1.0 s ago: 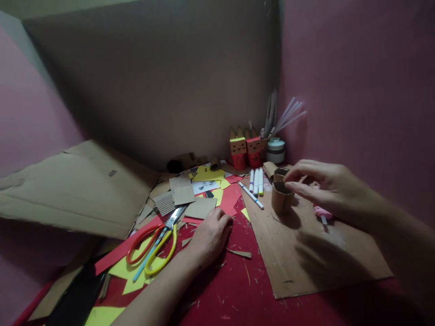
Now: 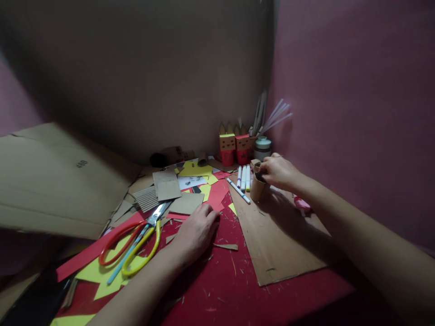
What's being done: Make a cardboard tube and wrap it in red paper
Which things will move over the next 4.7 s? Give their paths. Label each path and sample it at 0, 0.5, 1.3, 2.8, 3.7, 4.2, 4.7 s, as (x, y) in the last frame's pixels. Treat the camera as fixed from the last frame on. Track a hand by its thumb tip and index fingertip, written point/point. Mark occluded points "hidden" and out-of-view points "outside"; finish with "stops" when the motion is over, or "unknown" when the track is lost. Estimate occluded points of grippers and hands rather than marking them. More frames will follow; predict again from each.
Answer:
left hand: (217, 219)/(217, 222) (217, 219)/(218, 223) (218, 223)/(217, 228) (218, 210)/(217, 213) (216, 219)/(213, 228) (218, 218)/(215, 225) (216, 216)/(212, 223)
right hand: (261, 175)/(261, 179) (261, 171)/(258, 174) (210, 228)/(214, 237) (216, 208)/(221, 212) (217, 222)/(223, 218) (215, 220)/(223, 218) (213, 218)/(222, 219)

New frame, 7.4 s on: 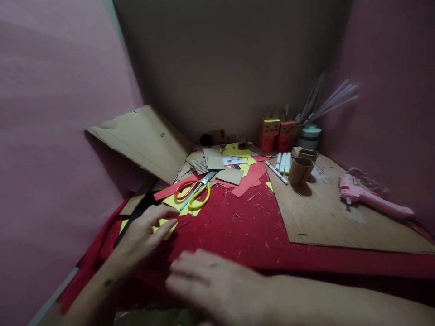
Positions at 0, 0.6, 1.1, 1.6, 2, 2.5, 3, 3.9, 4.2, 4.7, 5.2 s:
left hand: (177, 220)/(179, 218) (163, 262)/(166, 242) (185, 268)/(183, 240) (183, 243)/(185, 231) (227, 185)/(228, 188) (254, 173)/(254, 177) (257, 180)/(258, 183) (258, 185)/(257, 190) (255, 186)/(255, 194) (254, 182)/(255, 192) (254, 187)/(253, 194)
right hand: outside/(177, 269) outside/(175, 307) (231, 248)/(222, 233) (235, 275)/(225, 238) (240, 205)/(241, 212) (255, 181)/(253, 183) (254, 179)/(258, 185) (253, 184)/(259, 189) (251, 187)/(257, 192) (253, 182)/(259, 190) (251, 188)/(258, 192)

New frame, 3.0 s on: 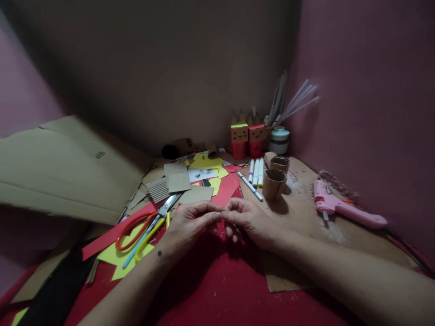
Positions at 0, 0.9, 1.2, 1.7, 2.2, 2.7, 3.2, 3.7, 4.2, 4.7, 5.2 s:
brown cardboard tube: (273, 185) (273, 185) (273, 185) (273, 185) (273, 185) (273, 185) (271, 184) (250, 204) (243, 215) (236, 229) (230, 221)
left hand: (224, 214)/(226, 215) (225, 220)/(226, 226) (223, 221)/(225, 232) (221, 217)/(223, 231) (220, 223)/(221, 233) (221, 219)/(220, 225) (221, 222)/(223, 222) (265, 224)/(256, 190) (257, 235)/(256, 214) (226, 215)/(230, 222) (213, 205)/(218, 210)
right hand: (220, 212)/(227, 216) (218, 221)/(229, 222) (219, 224)/(227, 225) (218, 219)/(228, 224) (217, 226)/(227, 228) (222, 221)/(223, 224) (280, 189)/(258, 168) (244, 214)/(242, 180) (231, 232)/(235, 208) (238, 237)/(235, 225) (245, 220)/(231, 198)

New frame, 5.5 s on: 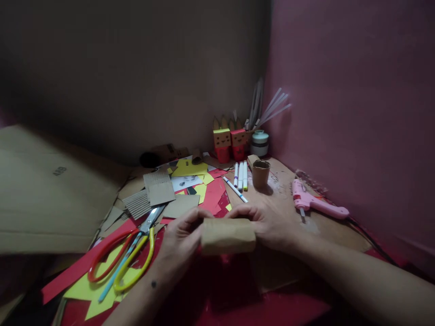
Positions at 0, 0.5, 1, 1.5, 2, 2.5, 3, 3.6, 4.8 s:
brown cardboard tube: (228, 236) (226, 243) (227, 246) (227, 242) (230, 245) (234, 253) (233, 246) (231, 214) (224, 208)
left hand: (211, 227)/(214, 229) (212, 235)/(218, 238) (219, 239)/(222, 240) (220, 239)/(222, 239) (217, 239)/(225, 234) (229, 249)/(236, 250) (230, 255)/(235, 264) (220, 220)/(222, 224) (226, 224)/(225, 223)
right hand: (233, 233)/(221, 226) (238, 238)/(228, 242) (237, 237)/(227, 245) (239, 232)/(227, 237) (239, 236)/(231, 239) (235, 248)/(221, 237) (235, 244)/(220, 234) (231, 210)/(225, 219) (225, 221)/(222, 227)

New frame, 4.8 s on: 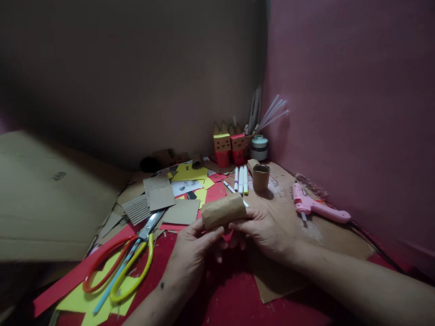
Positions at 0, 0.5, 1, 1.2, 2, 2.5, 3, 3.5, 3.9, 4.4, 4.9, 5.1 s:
left hand: (226, 228)/(225, 228) (217, 219)/(217, 224) (217, 218)/(219, 224) (218, 220)/(218, 224) (217, 219)/(218, 216) (218, 219)/(221, 219) (223, 222)/(224, 219) (220, 221)/(222, 219) (219, 220)/(221, 224) (222, 223)/(225, 225) stops
right hand: (226, 225)/(223, 232) (224, 224)/(220, 227) (229, 219)/(223, 218) (229, 217)/(224, 223) (227, 213)/(228, 223) (223, 223)/(220, 223) (221, 225)/(220, 223) (224, 219)/(223, 224) (226, 215)/(223, 223) (228, 212)/(228, 228) (226, 219)/(225, 228) (224, 223)/(223, 228)

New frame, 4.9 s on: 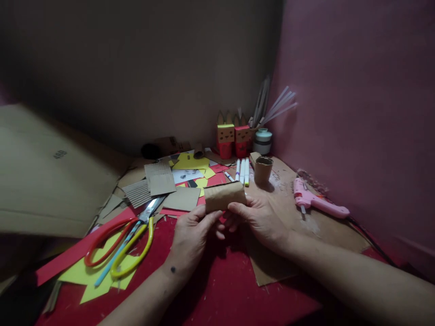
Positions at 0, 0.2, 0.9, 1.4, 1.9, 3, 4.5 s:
left hand: (225, 211)/(225, 211) (223, 210)/(225, 212) (224, 211)/(224, 209) (217, 205)/(219, 212) (220, 206)/(222, 207) (217, 202)/(220, 209) (219, 204)/(224, 203)
right hand: (228, 205)/(226, 214) (226, 208)/(224, 214) (225, 208)/(222, 212) (228, 201)/(221, 206) (229, 200)/(224, 208) (228, 205)/(221, 202) (234, 197)/(231, 206)

